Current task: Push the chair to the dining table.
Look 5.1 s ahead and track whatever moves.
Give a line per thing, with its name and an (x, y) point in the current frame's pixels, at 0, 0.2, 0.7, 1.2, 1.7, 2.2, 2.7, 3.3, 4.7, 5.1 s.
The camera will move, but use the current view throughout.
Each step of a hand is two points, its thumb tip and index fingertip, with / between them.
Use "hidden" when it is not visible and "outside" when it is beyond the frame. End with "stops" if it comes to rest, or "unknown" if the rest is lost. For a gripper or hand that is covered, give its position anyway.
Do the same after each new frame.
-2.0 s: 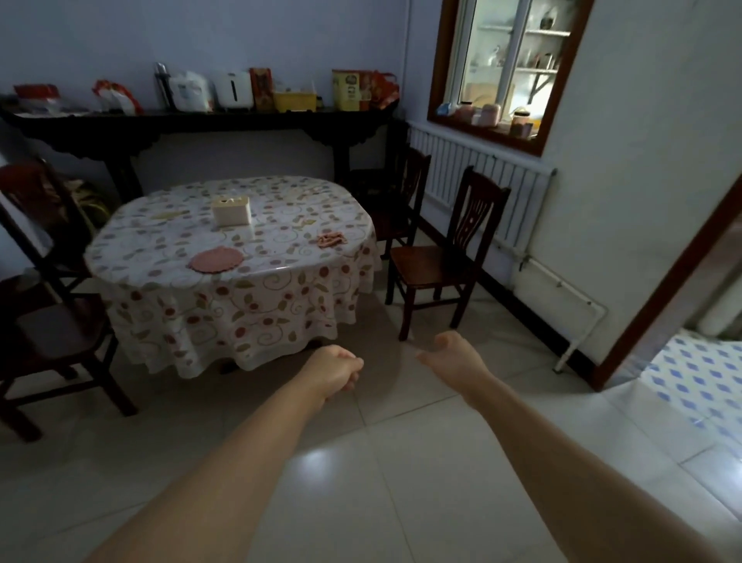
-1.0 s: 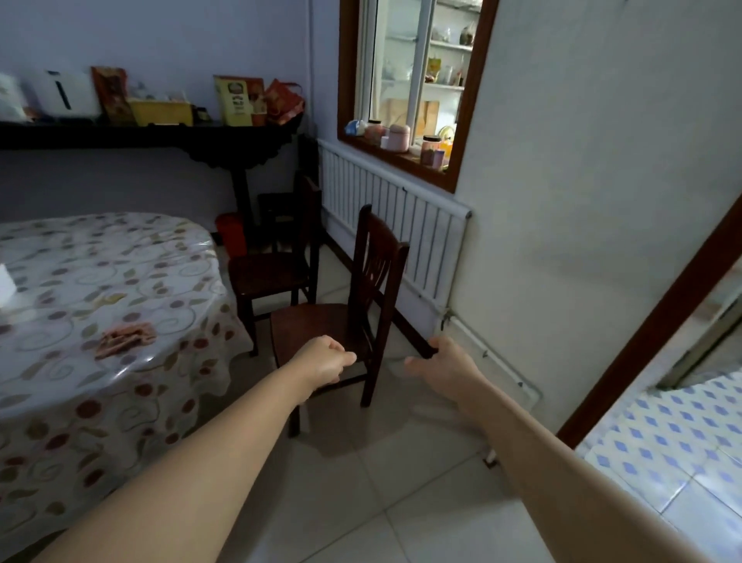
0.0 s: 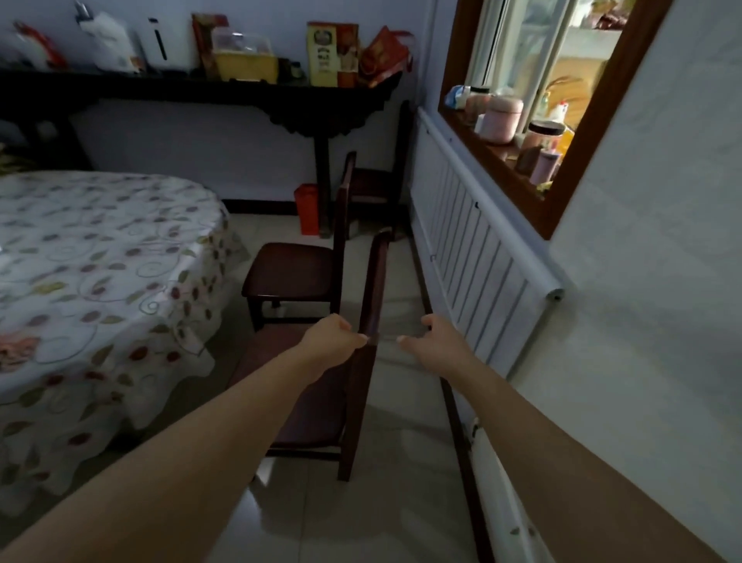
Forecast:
dark wooden dining chair: (334, 397) (343, 394) (327, 392) (310, 372) (264, 351) (214, 336) (172, 339) (173, 346) (153, 329) (153, 328)
left hand: (364, 335)/(352, 340) (384, 314)/(369, 309) (384, 316)/(374, 312) (329, 310)/(316, 299) (241, 275)/(220, 265) (171, 251)/(138, 241) (129, 262)/(104, 253) (146, 302)/(117, 286) (122, 283)/(80, 259) (191, 227)/(163, 209)
right hand: (397, 334)/(422, 315) (406, 304)/(414, 283) (388, 294)/(377, 265) (347, 272)/(334, 257) (264, 244)/(247, 233) (193, 233)/(171, 216) (149, 244)/(133, 230) (177, 265)/(147, 250) (157, 264)/(114, 236) (225, 226)/(194, 196)

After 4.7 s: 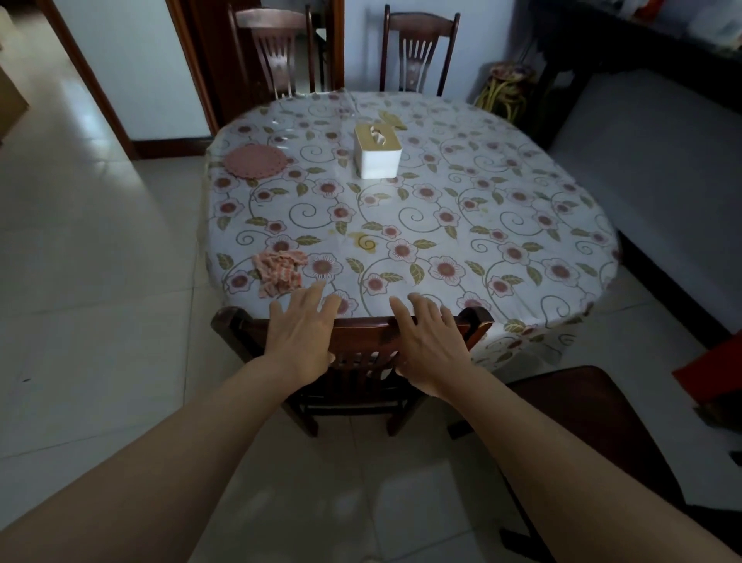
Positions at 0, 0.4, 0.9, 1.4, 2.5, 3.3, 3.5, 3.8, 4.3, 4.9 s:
dark wooden dining chair: (597, 441) (597, 441) (597, 441) (705, 538) (641, 417) (595, 339) (581, 330) (550, 328) (546, 339) (550, 340)
left hand: (334, 351)/(336, 290) (448, 411)/(455, 338) (734, 539)/(717, 436) outside outside (676, 278)/(660, 248) (665, 266)/(661, 240) (621, 291)/(624, 263) (604, 317)/(602, 283) (594, 324)/(600, 294)
right hand: (393, 359)/(393, 291) (507, 449)/(524, 361) outside outside outside (733, 280)/(736, 243) (715, 264)/(714, 228) (670, 273)/(671, 245) (669, 316)/(667, 277) (652, 314)/(662, 286)

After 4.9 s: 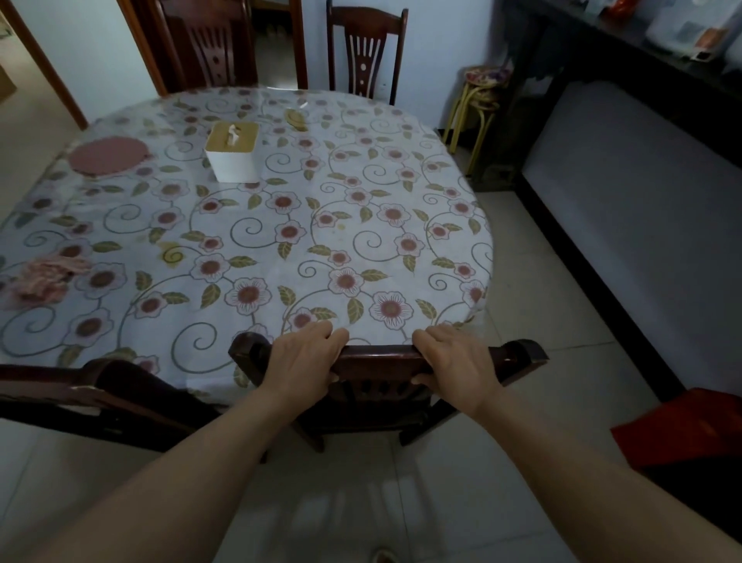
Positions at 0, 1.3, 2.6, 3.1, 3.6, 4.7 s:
dark wooden dining chair: (380, 389) (376, 380) (399, 396) stops
left hand: (324, 392)/(330, 355) (332, 363)/(334, 343) (381, 401)/(372, 320) (542, 309)/(517, 251) (600, 220)/(578, 181) (535, 47)/(516, 28)
right hand: (418, 386)/(425, 352) (418, 388)/(421, 354) (446, 431)/(464, 337) (588, 335)/(595, 261) (628, 238)/(634, 183) (546, 59)/(542, 30)

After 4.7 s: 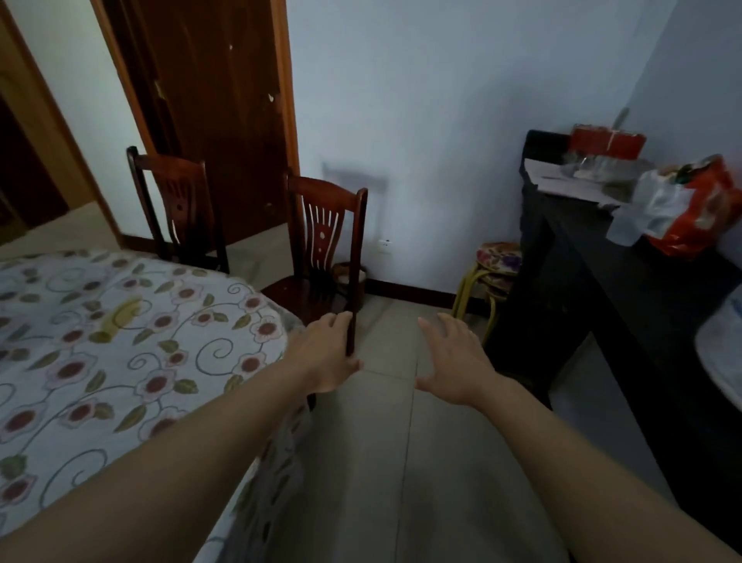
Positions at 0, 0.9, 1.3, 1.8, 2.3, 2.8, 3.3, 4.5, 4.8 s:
dark wooden chair with one label: (315, 267) (315, 267) (315, 267) (330, 242) (321, 257) (315, 264) (274, 283) (243, 320) (256, 314)
left hand: (366, 356)/(350, 306) (389, 195)/(374, 178) (372, 175)/(355, 166) (337, 176)/(320, 175) (346, 193)/(322, 192) (328, 196)/(317, 196) (285, 206)/(275, 203) (251, 235)/(244, 227) (265, 233)/(256, 231)
right hand: (406, 376)/(420, 310) (406, 202)/(404, 178) (383, 182)/(375, 164) (344, 175)/(328, 163) (334, 188)/(314, 179) (314, 192)/(297, 184) (263, 194)/(252, 191) (227, 227)/(221, 217) (241, 225)/(237, 216)

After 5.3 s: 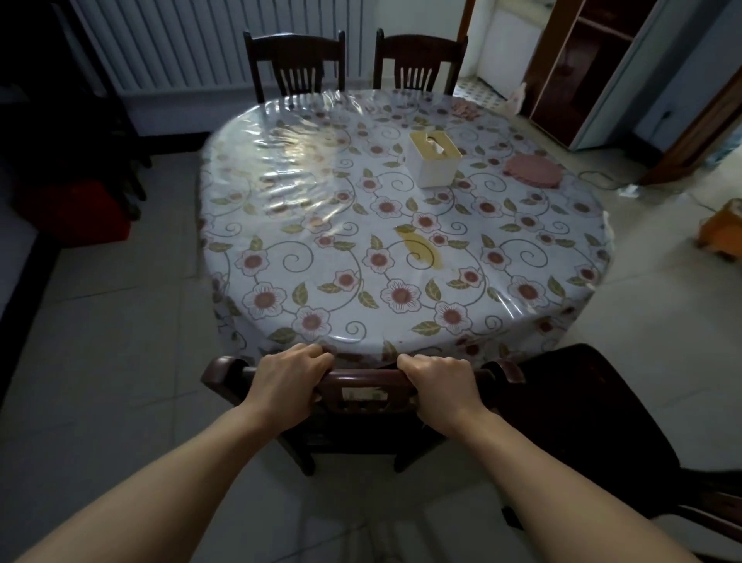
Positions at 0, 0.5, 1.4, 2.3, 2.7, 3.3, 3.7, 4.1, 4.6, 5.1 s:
dark wooden chair with one label: (362, 412) (392, 387) (385, 370) (362, 367) (381, 369) (374, 367) (371, 355) stops
left hand: (312, 410)/(321, 382) (362, 384)/(367, 356) (354, 340)/(353, 325) (303, 344)/(314, 326) (336, 341)/(341, 328) (338, 341)/(343, 312) (388, 357)/(376, 294) (437, 372)/(425, 302) (638, 445)/(640, 367) outside
right hand: (424, 405)/(411, 382) (456, 363)/(445, 340) (448, 347)/(439, 325) (409, 353)/(408, 324) (431, 343)/(425, 319) (426, 332)/(412, 294) (425, 358)/(420, 285) (469, 373)/(476, 291) (666, 473)/(714, 386) outside

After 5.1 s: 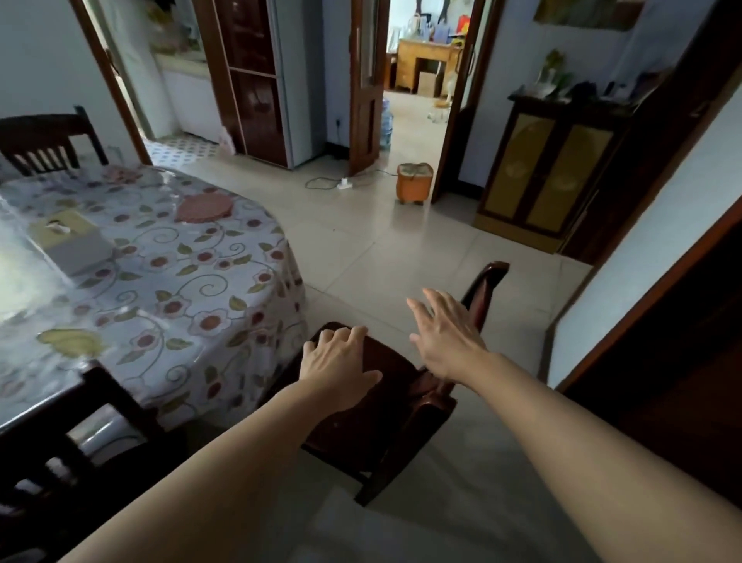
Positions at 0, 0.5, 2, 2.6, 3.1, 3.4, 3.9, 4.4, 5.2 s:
dark wooden chair with stickers: (394, 395) (392, 377) (294, 284) (257, 305) (272, 321) (275, 318) (255, 305) (261, 299) (272, 280)
left hand: (383, 364)/(364, 317) (464, 373)/(447, 348) (263, 229)/(246, 215) (226, 267)/(212, 257) (252, 324)/(239, 298) (255, 324)/(250, 300) (223, 306)/(220, 290) (225, 300)/(223, 289) (247, 280)/(208, 254)
right hand: (409, 324)/(410, 288) (480, 350)/(458, 308) (294, 210)/(283, 186) (262, 247)/(251, 233) (296, 277)/(277, 266) (305, 279)/(282, 268) (267, 269)/(251, 261) (269, 268)/(254, 259) (281, 266)/(248, 231)

